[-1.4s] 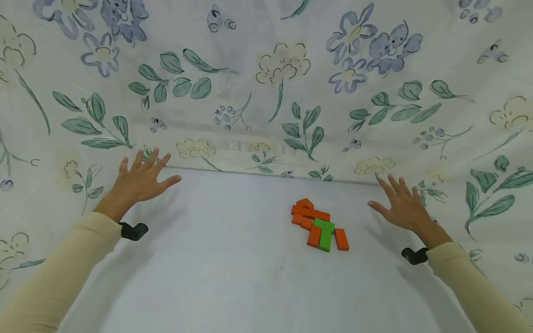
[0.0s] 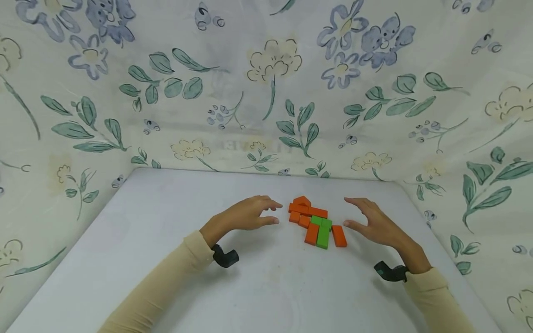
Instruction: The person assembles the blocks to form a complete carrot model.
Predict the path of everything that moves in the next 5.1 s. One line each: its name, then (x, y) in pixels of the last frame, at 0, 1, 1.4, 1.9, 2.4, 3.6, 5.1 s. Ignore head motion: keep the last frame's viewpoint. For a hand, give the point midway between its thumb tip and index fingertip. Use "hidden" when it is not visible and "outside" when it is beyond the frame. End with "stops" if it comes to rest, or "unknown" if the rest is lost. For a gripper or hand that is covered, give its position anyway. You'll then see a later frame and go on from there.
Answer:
orange rectangular block: (311, 234) (311, 234) (313, 235) (313, 236) (314, 236) (230, 206) (232, 211)
left hand: (274, 216) (308, 236) (308, 237) (309, 239) (310, 238) (226, 207) (226, 210)
right hand: (339, 212) (334, 232) (334, 235) stops

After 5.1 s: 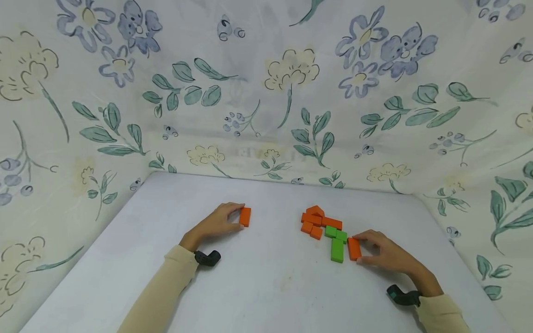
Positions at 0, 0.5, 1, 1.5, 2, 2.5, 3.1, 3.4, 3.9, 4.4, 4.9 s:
orange rectangular block: (354, 248) (360, 239) (336, 209) (297, 209) (264, 211) (256, 214) (257, 217) stops
right hand: (349, 251) (356, 240) (332, 211) (291, 210) (259, 211) (250, 215) (250, 219) (251, 217) (251, 217) (253, 217) (259, 214)

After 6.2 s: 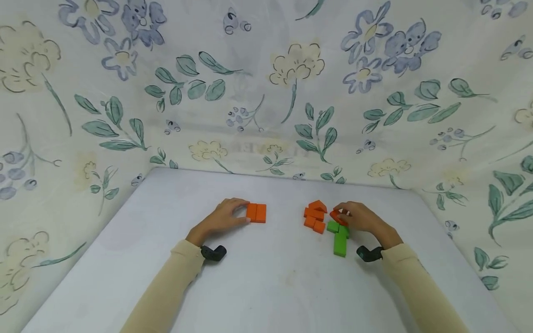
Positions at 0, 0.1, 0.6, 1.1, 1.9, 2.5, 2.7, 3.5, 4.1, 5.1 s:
orange rectangular block: (339, 217) (341, 217) (343, 217) (342, 215) (345, 209) (330, 199) (319, 199) (279, 206) (271, 214) (272, 214)
right hand: (331, 215) (334, 214) (340, 217) (339, 216) (342, 210) (328, 200) (316, 200) (275, 206) (267, 215) (268, 214)

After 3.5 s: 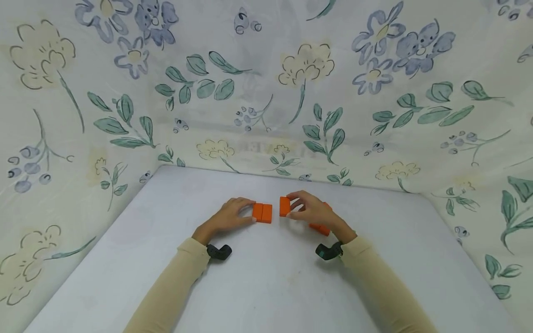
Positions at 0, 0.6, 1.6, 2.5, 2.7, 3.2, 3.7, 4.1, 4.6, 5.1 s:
orange rectangular block: (285, 206) (277, 214) stops
small orange square block: (324, 230) (324, 230) (324, 230) (324, 230) (324, 230) (325, 227) (326, 226) (327, 221) (297, 219) (270, 222)
right hand: (281, 206) (273, 215) (274, 214) (316, 216) (327, 227) (323, 230) (321, 230) (324, 225) (294, 222) (268, 223)

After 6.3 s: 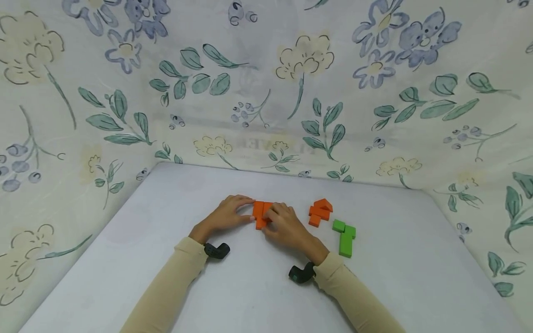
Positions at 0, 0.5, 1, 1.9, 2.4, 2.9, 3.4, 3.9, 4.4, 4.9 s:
small orange square block: (314, 220) (314, 220) (314, 220) (314, 220) (315, 220) (313, 219) (299, 216) (276, 219) (271, 223) (271, 223)
right hand: (258, 226) (258, 226) (261, 221) (314, 220) (312, 223) (310, 221) (295, 218) (274, 220) (268, 226) (268, 226)

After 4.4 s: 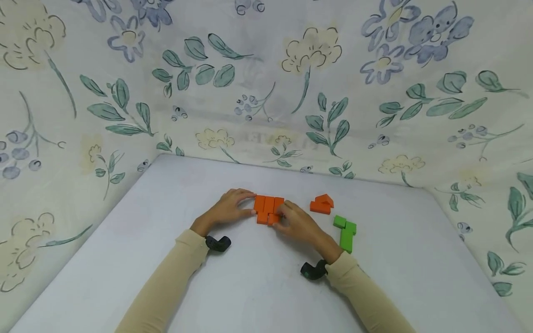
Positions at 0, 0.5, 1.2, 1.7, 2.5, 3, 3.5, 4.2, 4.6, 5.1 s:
right hand: (269, 222) (269, 221) (269, 220) (268, 220) (265, 219) (264, 219) (290, 205) (320, 209) (318, 210) (313, 207)

